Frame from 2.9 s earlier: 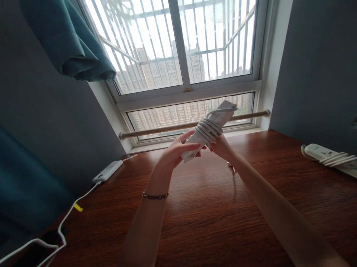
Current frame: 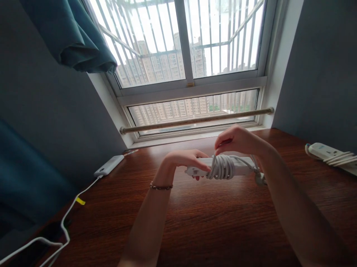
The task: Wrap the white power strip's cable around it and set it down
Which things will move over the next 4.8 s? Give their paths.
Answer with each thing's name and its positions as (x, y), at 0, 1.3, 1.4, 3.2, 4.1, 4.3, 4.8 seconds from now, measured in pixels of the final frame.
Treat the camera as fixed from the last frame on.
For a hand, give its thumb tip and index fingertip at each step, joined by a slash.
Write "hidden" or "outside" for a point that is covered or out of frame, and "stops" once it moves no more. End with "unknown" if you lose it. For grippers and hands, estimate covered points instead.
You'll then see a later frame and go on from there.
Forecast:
white power strip with coiled cable: (221, 167) (200, 126) (202, 127) (196, 134) (293, 154) (321, 160) (323, 164)
left hand: (211, 170)/(213, 170) (195, 127)/(199, 131) (195, 128)/(201, 134) unknown
right hand: (216, 154)/(218, 151) (200, 142)/(200, 149) (202, 143)/(202, 149) (201, 144)/(212, 134) unknown

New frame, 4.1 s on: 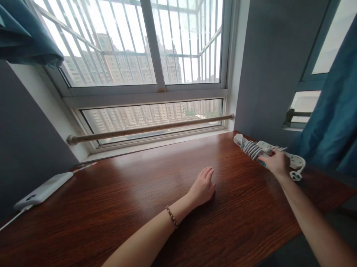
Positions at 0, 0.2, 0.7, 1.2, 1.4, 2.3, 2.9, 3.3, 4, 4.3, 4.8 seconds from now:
white power strip with coiled cable: (245, 152) (262, 154) (264, 158) (262, 160) (261, 160) (261, 161) (265, 158) (264, 159) (263, 160) (263, 161) (264, 157)

